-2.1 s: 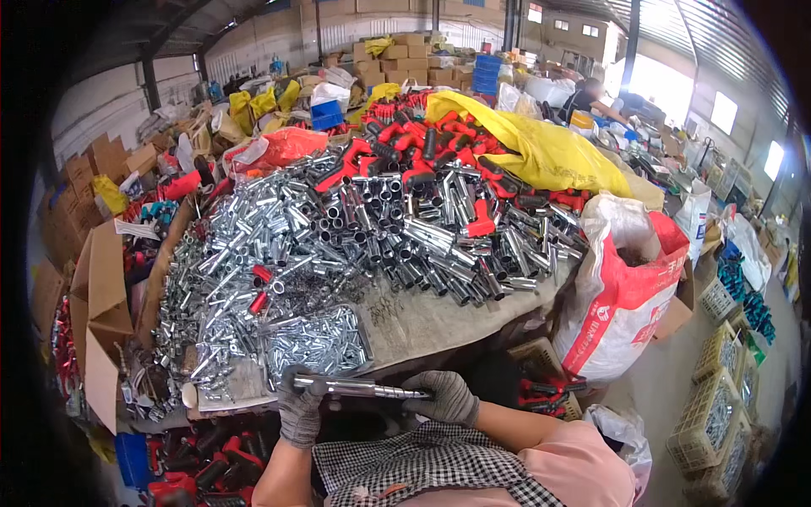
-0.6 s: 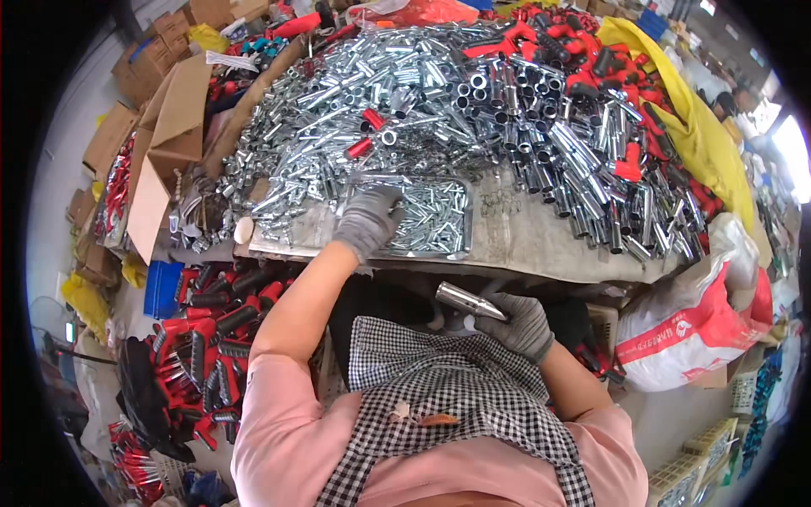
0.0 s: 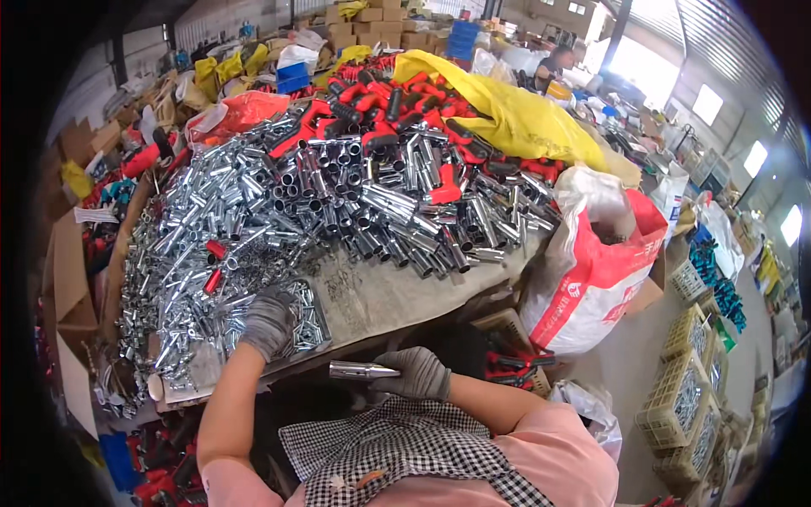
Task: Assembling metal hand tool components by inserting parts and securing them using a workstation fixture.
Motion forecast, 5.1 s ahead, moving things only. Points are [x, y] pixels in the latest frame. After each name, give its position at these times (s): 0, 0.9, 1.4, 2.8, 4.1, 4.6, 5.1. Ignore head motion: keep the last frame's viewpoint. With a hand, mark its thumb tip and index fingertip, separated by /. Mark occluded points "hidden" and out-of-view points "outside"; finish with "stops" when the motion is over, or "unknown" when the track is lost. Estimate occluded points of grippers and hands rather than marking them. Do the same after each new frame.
chrome tapered tube body: [364, 370] [355, 354] [343, 360] [337, 361] [329, 377] [303, 405] [292, 446]
red metal sleeve: [213, 280] [213, 280] [213, 280] [211, 279] [265, 360] [264, 379] [252, 417]
left hand: [286, 309]/[291, 300] [316, 355]/[316, 344] [327, 374]/[320, 362] [224, 280]/[210, 264] [270, 361]/[270, 341] [252, 379]/[264, 346] [266, 410]/[273, 394]
right hand: [377, 386]/[374, 365] [363, 370]/[360, 343] [354, 375]/[344, 349] [363, 390]/[348, 365] [367, 401]/[349, 377] [324, 415]/[305, 408] [238, 329]/[245, 316]

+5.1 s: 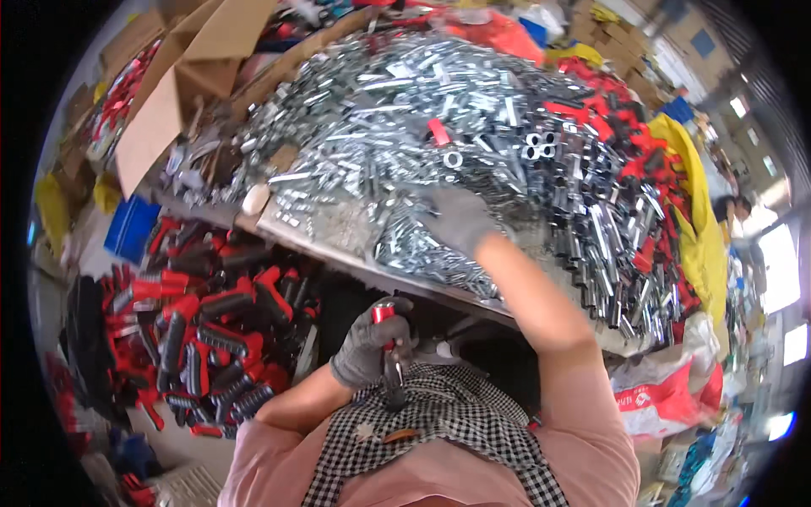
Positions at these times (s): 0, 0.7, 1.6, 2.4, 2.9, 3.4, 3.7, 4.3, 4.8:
chrome tapered tube body: [393, 370] [415, 349] hidden hidden hidden hidden hidden hidden hidden
red metal sleeve: [384, 322] [461, 347] [518, 363] [488, 354] [476, 369] [464, 373] [469, 371] [489, 399] [490, 361]
red and black pistol-grip handle: [645, 256] [645, 256] [645, 256] [574, 350] [525, 365] [517, 371] [507, 375] [486, 391] [508, 354]
thin coil spring: hidden hidden [512, 346] [483, 343] [473, 359] hidden hidden hidden hidden
left hand: [400, 324]/[409, 309] [442, 363]/[432, 341] [483, 380]/[475, 359] [455, 358]/[445, 339] [447, 374]/[432, 353] [430, 373]/[424, 358] [433, 371]/[429, 357] [443, 409]/[446, 392] [449, 362]/[458, 345]
right hand: [413, 222]/[422, 214] [482, 325]/[480, 312] [567, 321]/[579, 278] [579, 354]/[569, 319] [524, 383]/[516, 351] [513, 389]/[498, 363] [506, 393]/[497, 365] [497, 403]/[485, 387] [509, 365]/[496, 348]

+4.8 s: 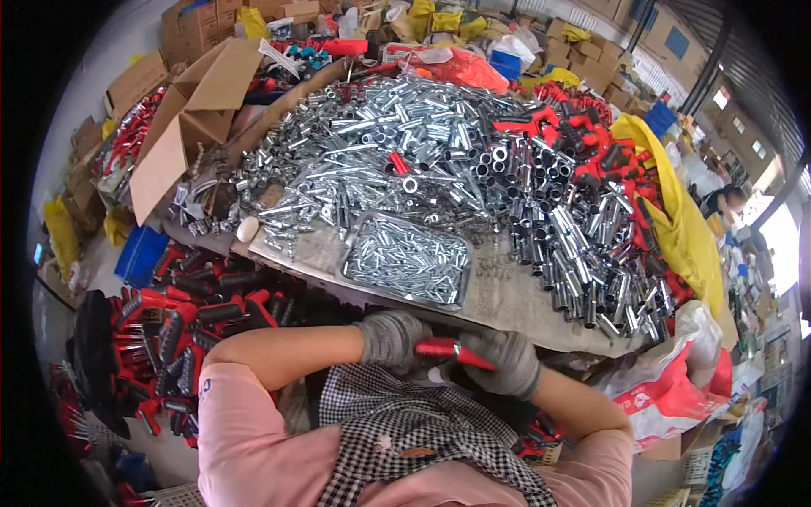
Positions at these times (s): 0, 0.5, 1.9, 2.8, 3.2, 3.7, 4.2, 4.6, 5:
chrome tapered tube body: hidden [374, 336] [370, 376] [364, 311] [362, 276] [275, 291] [324, 337] [314, 330] [350, 332]
red metal sleeve: [431, 347] [430, 352] [429, 372] [419, 369] [393, 313] [315, 334] hidden hidden hidden
red and black pistol-grip handle: [474, 357] [475, 362] [483, 349] [455, 377] [425, 354] [353, 364] [310, 380] [315, 367] [325, 366]
stepped steel shaft: hidden hidden hidden hidden hidden hidden hidden [308, 268] [356, 315]
left hand: [415, 365]/[424, 350] [413, 353]/[411, 341] [405, 392]/[407, 382] [401, 381]/[399, 370] [355, 266]/[342, 246] [267, 272]/[286, 289] [326, 357]/[338, 356] [314, 326]/[337, 316] [361, 335]/[383, 307]
right hand: [472, 365]/[458, 349] [458, 370]/[452, 348] [469, 371]/[458, 353] [450, 390]/[446, 362] [407, 368]/[412, 326] [349, 376]/[333, 329] [292, 247]/[277, 242] [308, 270]/[306, 269] [365, 321]/[352, 315]

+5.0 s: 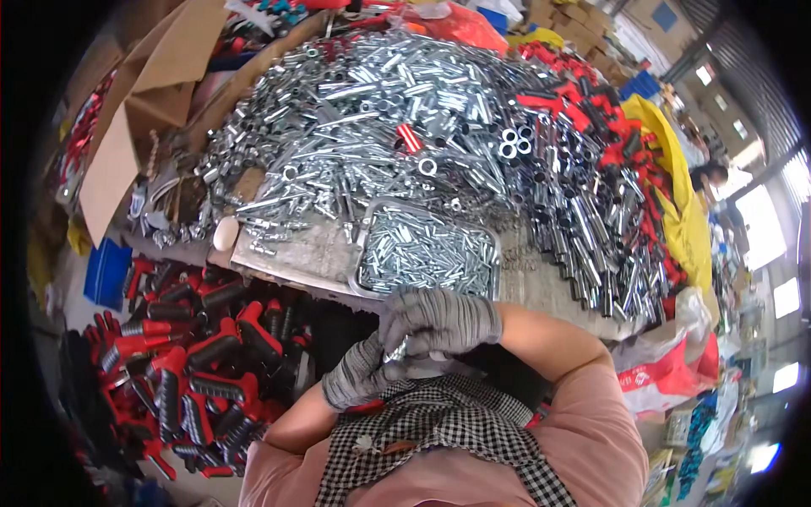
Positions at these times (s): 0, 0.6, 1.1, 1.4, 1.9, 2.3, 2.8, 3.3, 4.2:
chrome tapered tube body: [389, 365] [387, 351] [386, 355] [399, 362] [435, 380] [438, 384] [432, 386] [436, 387] [367, 351]
red and black pistol-grip handle: [365, 407] [367, 402] [370, 410] [374, 418] [367, 407] [362, 400] [359, 404] [364, 401] [448, 390]
stepped steel shaft: [397, 349] [399, 339] [396, 344] [411, 349] [466, 367] hidden hidden hidden hidden
short chrome end cap: hidden hidden [448, 130] [446, 234] [494, 339] [460, 378] [459, 380] [460, 382] [316, 323]
left hand: [408, 372]/[418, 327] [409, 364]/[409, 335] [409, 369]/[405, 341] [418, 377]/[414, 349] [453, 394]/[457, 368] [455, 398]/[461, 371] [455, 401]/[457, 373] [458, 401]/[463, 371] [355, 333]/[361, 333]
right hand: [409, 355]/[392, 349] [415, 163]/[409, 156] [438, 136]/[446, 133] [457, 235]/[450, 225] [498, 346]/[485, 337] [460, 394]/[448, 362] [487, 370]/[473, 336] [477, 391]/[461, 355] [459, 408]/[452, 366]

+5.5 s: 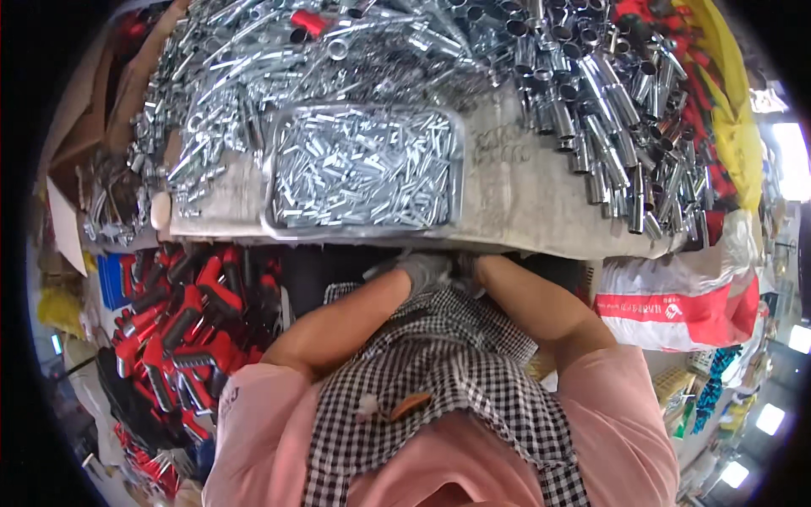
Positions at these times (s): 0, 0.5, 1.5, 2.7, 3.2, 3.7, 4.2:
chrome tapered tube body: hidden hidden hidden hidden [347, 269] [359, 268] [371, 267]
red metal sleeve: hidden hidden hidden [424, 306] [409, 283] [414, 347] [440, 292]
red and black pistol-grip handle: hidden hidden hidden [492, 280] [493, 322] [479, 388] [508, 352]
short chrome end cap: hidden hidden hidden hidden [305, 280] [311, 270] [317, 260]
left hand: [457, 274]/[453, 257] [441, 278]/[436, 271] [433, 266]/[433, 262] [439, 332]/[425, 310] [389, 265]/[377, 252] [405, 362]/[398, 337] [404, 287]/[400, 258]
right hand: [415, 233]/[408, 226] [340, 272]/[322, 265] [313, 392]/[304, 398] [544, 276]/[534, 238] [500, 361]/[484, 305] [473, 374]/[451, 354] [494, 349]/[478, 332]

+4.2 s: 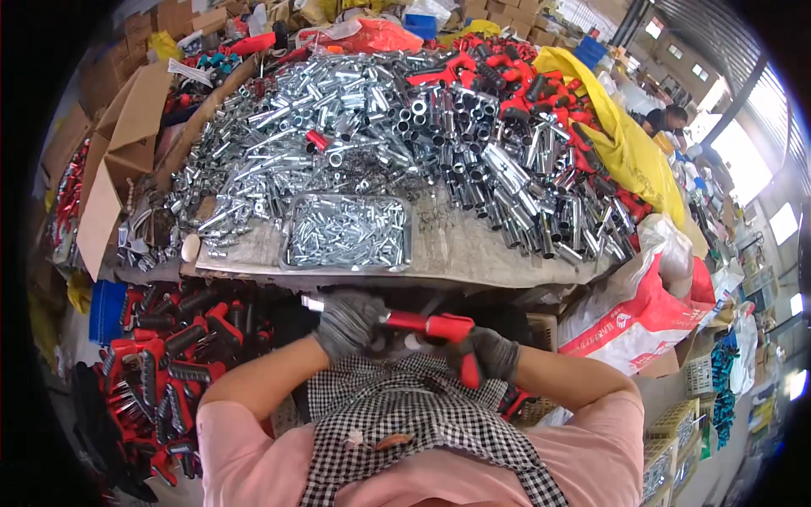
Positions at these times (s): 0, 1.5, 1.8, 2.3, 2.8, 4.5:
chrome tapered tube body: [355, 312] hidden hidden hidden hidden [358, 335]
red metal sleeve: [405, 321] [390, 278] [389, 272] [382, 278] [387, 301] [406, 335]
red and black pistol-grip handle: [459, 340] [467, 238] [478, 242] stops
red and black pistol-grip handle: [514, 110] [514, 110] [514, 110] [526, 97] [481, 273] [447, 336]
thin coil spring: hidden [407, 246] [410, 251] [405, 253] [429, 288] hidden
short chrome end cap: [316, 304] hidden hidden hidden hidden [316, 329]
left hand: [380, 329]/[375, 305] [393, 303]/[389, 267] [385, 294]/[393, 267] [395, 304]/[386, 268] [382, 326]/[370, 297] [388, 355]/[374, 335]
right hand: [451, 352]/[437, 342] [461, 254]/[472, 224] [503, 154]/[518, 145] [520, 108]/[521, 106] [495, 295]/[476, 260] [441, 341]/[432, 317]

